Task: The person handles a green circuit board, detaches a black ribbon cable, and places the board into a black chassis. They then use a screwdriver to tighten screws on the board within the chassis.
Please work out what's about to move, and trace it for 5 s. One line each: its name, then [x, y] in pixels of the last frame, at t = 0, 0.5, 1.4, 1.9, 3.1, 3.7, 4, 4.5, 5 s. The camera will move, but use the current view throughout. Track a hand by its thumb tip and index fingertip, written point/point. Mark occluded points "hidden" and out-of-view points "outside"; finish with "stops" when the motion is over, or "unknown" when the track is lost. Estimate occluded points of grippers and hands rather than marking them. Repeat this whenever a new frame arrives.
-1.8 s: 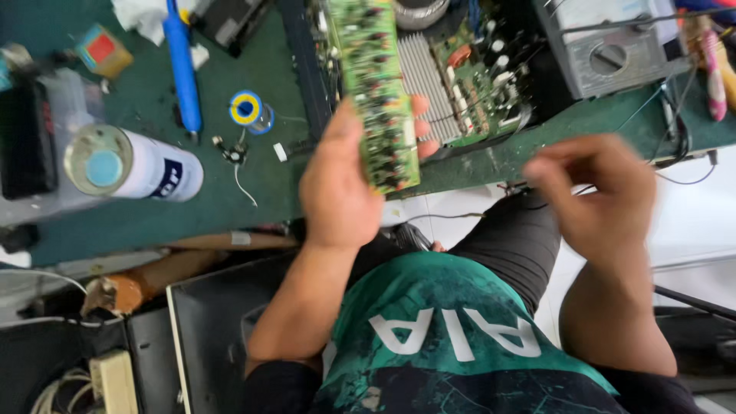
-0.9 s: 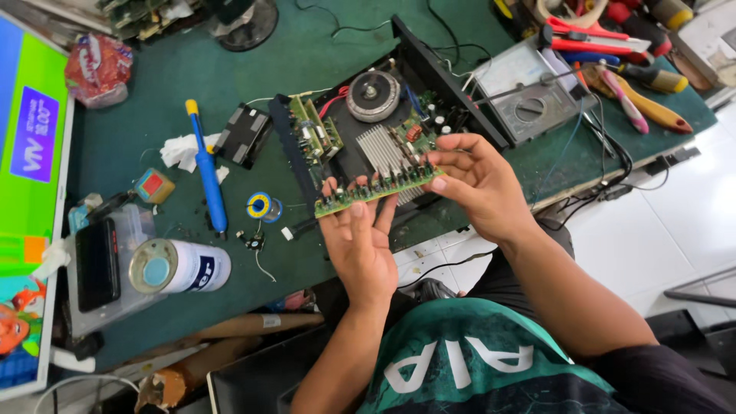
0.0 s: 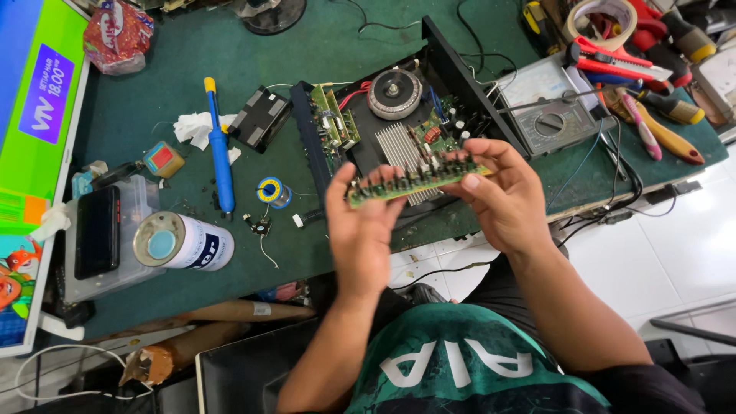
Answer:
long green circuit board: [416, 182] [425, 196] [425, 197] [423, 196] [428, 187] [428, 186] [432, 180] stops
left hand: [378, 208]/[354, 177] [380, 196]/[396, 171] [389, 201]/[399, 188] [386, 189]/[397, 188] [385, 181]/[402, 183] [384, 175]/[404, 177] [369, 162]/[391, 158] [392, 223]/[397, 166] [395, 227]/[400, 161]
right hand: [466, 183]/[471, 152] [477, 191]/[477, 157] [470, 194]/[473, 158] [474, 194]/[476, 159] [478, 185]/[483, 157] [479, 185]/[482, 158] [484, 181]/[489, 154] stops

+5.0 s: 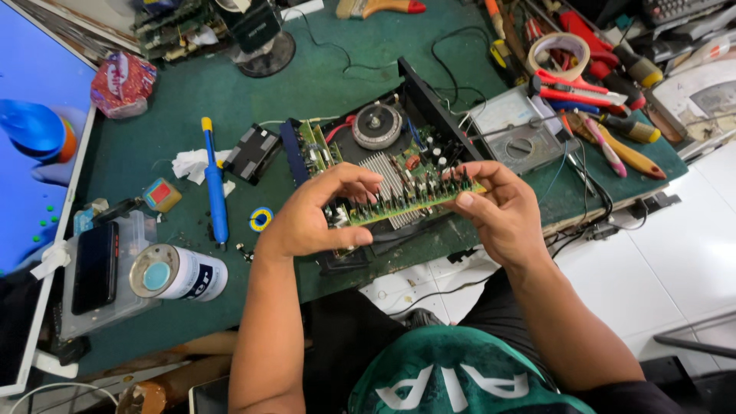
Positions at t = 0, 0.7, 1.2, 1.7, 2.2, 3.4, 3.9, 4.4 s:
long green circuit board: [412, 201] [407, 204] [409, 202] [410, 202] [413, 199] [406, 195] [396, 200] [332, 174]
left hand: [374, 249]/[377, 188] [382, 244]/[384, 198] [380, 234]/[382, 188] [394, 230]/[398, 186] [390, 224]/[387, 184] [379, 218]/[378, 174] [374, 216]/[377, 184] [312, 213]/[270, 186]
right hand: [462, 202]/[466, 177] [459, 203]/[462, 178] [456, 204]/[464, 173] [456, 205]/[463, 175] [462, 200]/[467, 173] [449, 227]/[472, 174] [452, 245]/[469, 175] [574, 224]/[594, 214]

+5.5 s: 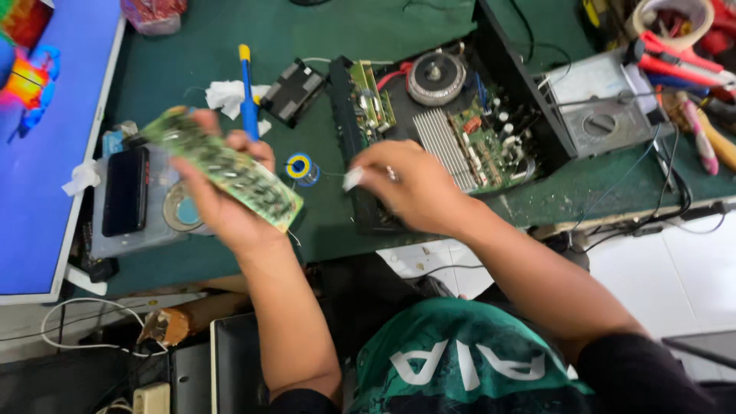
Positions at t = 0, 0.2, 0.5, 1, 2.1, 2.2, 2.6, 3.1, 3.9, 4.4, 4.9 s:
long green circuit board: [224, 169] [298, 154] [345, 134] [331, 129] [350, 128] [354, 130] [363, 130] [365, 129] [367, 128] [370, 129] [373, 133]
black ribbon cable with white connector: [366, 181] [419, 146] [416, 152] [408, 149] [380, 165] [380, 166] [386, 170] [388, 171] [388, 167] [388, 168] [393, 171]
left hand: [179, 168]/[190, 127] [267, 134]/[286, 98] [313, 119]/[341, 84] [302, 109]/[336, 85] [331, 110]/[367, 97] [337, 114]/[373, 100] [349, 113]/[377, 93] [350, 113]/[378, 91] [350, 115]/[377, 96] [351, 120]/[382, 101] [352, 123]/[388, 109]
right hand: [356, 181]/[356, 172] [425, 150]/[416, 133] [425, 158]/[407, 135] [416, 156]/[392, 145] [393, 158]/[391, 167] [394, 157]/[395, 167] [391, 161]/[395, 169] [391, 162]/[395, 170] [390, 160]/[392, 163] [385, 170]/[390, 157] [387, 172]/[395, 175]

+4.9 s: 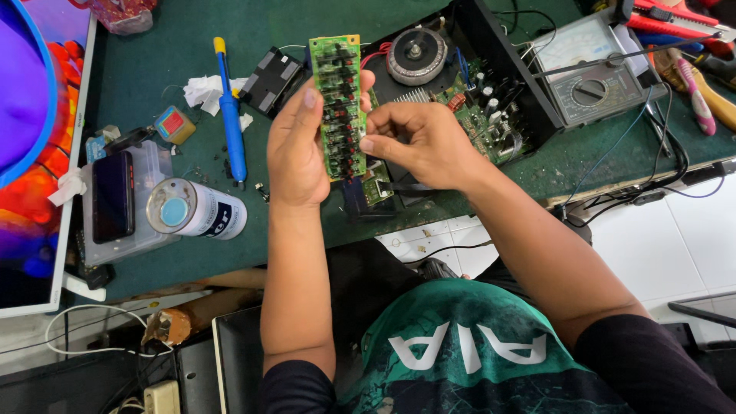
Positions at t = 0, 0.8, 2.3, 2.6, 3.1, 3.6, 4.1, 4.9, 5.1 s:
long green circuit board: [340, 108] [385, 131] [434, 103] [442, 103] [445, 108] [429, 110] [432, 113] [438, 104] [427, 108]
black chassis front panel with circuit boards: [363, 178] [363, 178] [339, 127] [342, 126] [346, 121] [340, 128] [339, 128] [349, 119] [343, 121]
left hand: [316, 99]/[355, 82] [385, 123]/[412, 121] [345, 140]/[311, 109] [339, 141]/[305, 116] [345, 140]/[311, 102] [335, 139]/[297, 122] [326, 73]/[326, 88] [324, 58]/[322, 73] [317, 71]/[326, 79]
right hand: [363, 149]/[371, 151] [451, 131]/[440, 89] [468, 142]/[480, 130] [477, 143]/[485, 133] [483, 141]/[491, 129] [464, 143]/[474, 130] [465, 143]/[474, 134] [473, 139]/[484, 129] [463, 144]/[474, 132]

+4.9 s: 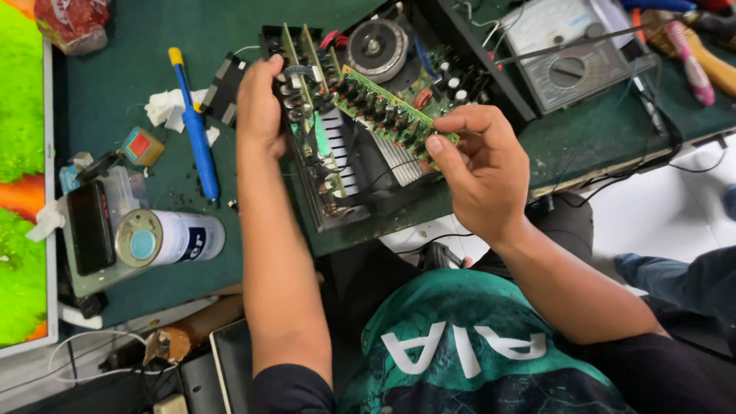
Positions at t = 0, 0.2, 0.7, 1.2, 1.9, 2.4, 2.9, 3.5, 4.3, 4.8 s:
long green circuit board: [392, 113] [380, 119] [357, 121] [325, 115] [336, 131] [345, 136] [351, 130] [341, 145] [350, 146] [350, 143]
black chassis front panel with circuit boards: [313, 127] [310, 127] [294, 142] stops
left hand: [277, 64]/[277, 81] [275, 77]/[287, 83] [245, 85]/[241, 70] [264, 138]/[267, 116] [366, 204]/[370, 195] [368, 212]/[365, 225] [317, 191]/[318, 175] [296, 181]/[297, 180] [348, 218]/[341, 206] [336, 208]/[343, 210]
right hand: [435, 146]/[444, 135] [423, 153]/[432, 140] [414, 153]/[419, 142] [389, 116]/[379, 87] [343, 104]/[337, 81] [342, 172]/[343, 77] [350, 160]/[345, 85] [333, 171]/[334, 103] [339, 154]/[337, 116] [339, 151]/[364, 130]

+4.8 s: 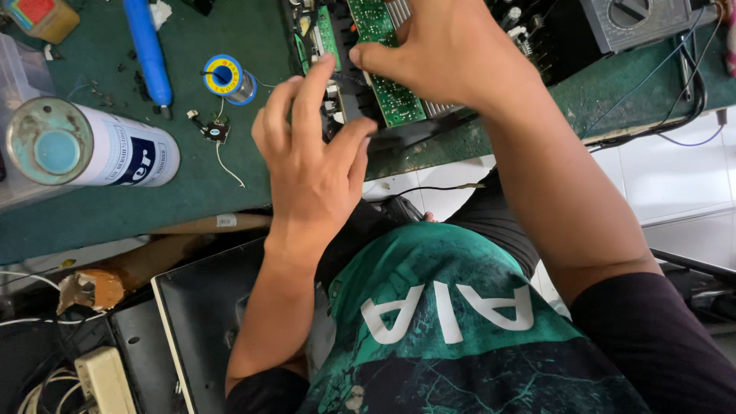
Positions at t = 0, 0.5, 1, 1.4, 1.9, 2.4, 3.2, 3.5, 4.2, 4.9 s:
long green circuit board: [381, 52] [377, 65] [389, 52] [369, 29] [347, 5] [346, 1] [374, 30] [371, 44] [372, 42] [377, 65]
left hand: [356, 134]/[367, 137] [384, 161]/[370, 145] [407, 133]/[327, 48] [346, 44]/outside [330, 18]/outside [332, 12]/outside [369, 30]/outside [363, 40]/[338, 2] [366, 50]/outside [371, 62]/[348, 25]
right hand: [364, 60]/[403, 36] [357, 76]/[372, 21] [360, 45]/[432, 48] [410, 25]/outside [418, 113]/[411, 79] [407, 121]/[425, 126] [414, 139]/[418, 137] [407, 96]/[417, 88] [413, 127]/[388, 103] [397, 20]/outside

